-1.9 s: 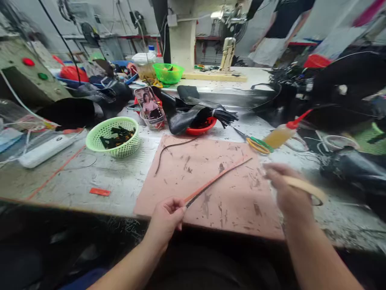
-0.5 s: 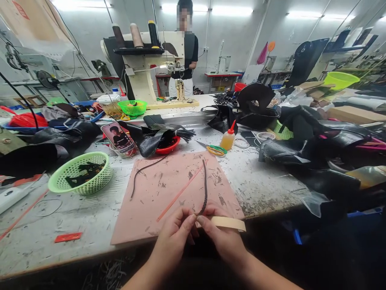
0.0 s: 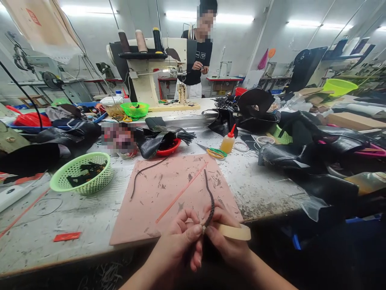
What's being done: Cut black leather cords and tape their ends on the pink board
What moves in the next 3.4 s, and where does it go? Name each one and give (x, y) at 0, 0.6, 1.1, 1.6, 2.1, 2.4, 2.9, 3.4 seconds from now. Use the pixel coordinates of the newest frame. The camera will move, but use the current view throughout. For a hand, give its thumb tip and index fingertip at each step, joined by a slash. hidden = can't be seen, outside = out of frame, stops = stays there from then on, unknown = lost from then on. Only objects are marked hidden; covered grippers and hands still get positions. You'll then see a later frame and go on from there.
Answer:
roll of masking tape: (232, 232) (235, 236) (231, 232) (236, 225) (245, 176) (242, 178) (236, 183) (236, 183)
yellow and green handled scissors: (213, 152) (213, 152) (213, 152) (213, 152) (213, 152) (209, 150) (173, 195) (145, 208)
long black leather cord: (212, 204) (222, 220) (223, 217) (222, 225) (186, 185) (177, 180) (136, 185) (127, 193)
left hand: (203, 223)/(197, 229) (207, 230)/(200, 232) (202, 231)/(199, 239) (205, 231)/(200, 243) (185, 201)/(184, 209) (175, 199)/(174, 205) (131, 199)/(135, 202) (120, 206)/(123, 209)
right hand: (205, 227)/(205, 230) (206, 223)/(204, 225) (203, 230)/(196, 232) (209, 222)/(203, 225) (232, 164)/(241, 172) (214, 154)/(214, 148) (173, 202)/(170, 196) (145, 218)/(148, 217)

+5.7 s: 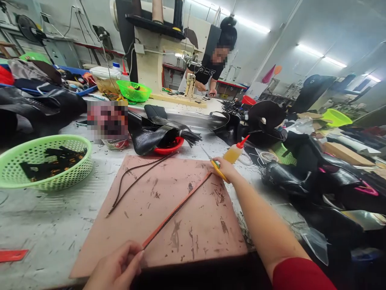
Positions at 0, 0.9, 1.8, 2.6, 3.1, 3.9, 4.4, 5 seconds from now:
roll of masking tape: hidden hidden (246, 203) (237, 264) (247, 257) (241, 266) (250, 281) outside
long black leather cord: (175, 212) (174, 205) (189, 200) (204, 216) (194, 215) (196, 214) (205, 224) (232, 253)
left hand: (150, 250)/(145, 260) (144, 245)/(141, 251) (186, 222)/(180, 220) (198, 248)/(193, 249) (190, 239)/(185, 237) (193, 248)/(196, 250) (203, 258)/(188, 254) (205, 266)/(197, 269)
right hand: (215, 169)/(212, 161) (216, 167)/(215, 158) (235, 201)/(241, 203) (205, 244)/(202, 243) (203, 237)/(204, 235) (197, 245)/(201, 238) (201, 260)/(199, 257) (210, 276)/(204, 267)

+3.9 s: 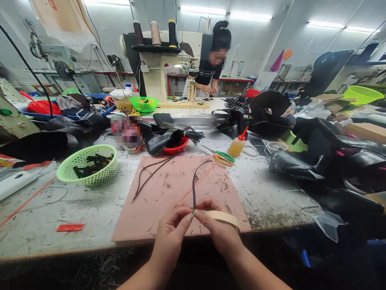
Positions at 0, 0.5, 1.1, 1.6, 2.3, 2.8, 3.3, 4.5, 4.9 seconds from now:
roll of masking tape: (223, 219) (225, 223) (224, 224) (227, 227) (234, 213) (253, 179) hidden (232, 185) (232, 185)
yellow and green handled scissors: (220, 156) (220, 156) (220, 156) (220, 156) (220, 156) (220, 156) (215, 157) (136, 217) (148, 207)
long black leather cord: (194, 192) (201, 197) (219, 214) (222, 219) (229, 217) (181, 178) (168, 183) (135, 190) (131, 223)
left hand: (192, 214)/(195, 216) (197, 217)/(189, 219) (199, 222)/(196, 228) (202, 227)/(200, 232) (211, 226)/(202, 232) (180, 199)/(175, 204) (167, 201)/(164, 205) (126, 207)/(126, 213) (138, 216)/(137, 216)
right hand: (195, 212)/(200, 210) (197, 220)/(196, 220) (200, 224)/(198, 223) (201, 229)/(199, 228) (207, 226)/(207, 227) (247, 177)/(247, 180) (218, 159)/(218, 149) (144, 226)/(152, 230) (154, 221)/(149, 201)

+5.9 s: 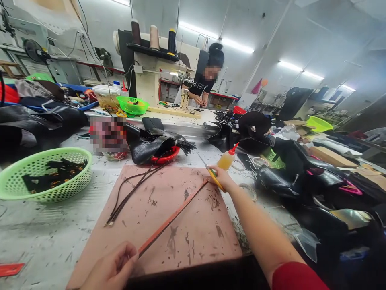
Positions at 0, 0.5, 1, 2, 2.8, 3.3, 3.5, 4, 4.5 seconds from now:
roll of masking tape: hidden hidden hidden (249, 190) (208, 243) (212, 248) (216, 255) (216, 250) (215, 250)
long black leather cord: (172, 221) (180, 218) (178, 220) (168, 201) (187, 213) (188, 219) (184, 215) stops
left hand: (142, 255)/(134, 267) (141, 262)/(140, 271) (139, 266)/(138, 273) (162, 226)/(156, 231) (180, 235)/(180, 242) (180, 239)/(180, 243) (178, 238)/(177, 241) (178, 236)/(176, 241) (178, 239)/(179, 245)
right hand: (211, 180)/(207, 169) (211, 182)/(209, 173) (212, 182)/(210, 172) (238, 187)/(240, 191) (214, 214)/(222, 233) (194, 239)/(193, 221) (189, 233)/(186, 227) (182, 245)/(187, 233) (181, 241)/(185, 235)

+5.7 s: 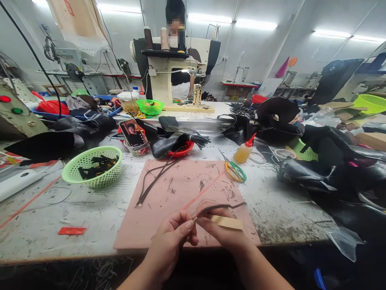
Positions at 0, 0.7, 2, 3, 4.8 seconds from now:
roll of masking tape: (226, 222) (225, 224) hidden (268, 196) (268, 196)
yellow and green handled scissors: (233, 169) (233, 169) (229, 168) (148, 227) (228, 166)
long black leather cord: (214, 207) (224, 209) (146, 192) (140, 195) (192, 208)
left hand: (196, 220)/(194, 226) (201, 227)/(199, 234) (138, 212)/(138, 214) (131, 212)/(133, 215) unknown
right hand: (196, 219)/(195, 221) (199, 224)/(201, 225) (228, 173)/(230, 162) (155, 238)/(156, 229) (226, 171)/(223, 161)

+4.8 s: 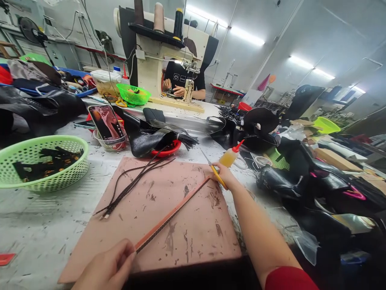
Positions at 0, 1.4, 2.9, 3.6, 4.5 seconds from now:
roll of masking tape: (249, 204) (249, 204) (217, 255) (212, 253) (216, 256)
long black leather cord: (172, 217) (160, 190) (184, 245) (194, 225) (205, 231)
right hand: (212, 177)/(209, 166) (231, 178)/(234, 179) (187, 246)/(186, 246) (183, 254)/(190, 248) (186, 262)/(183, 261)

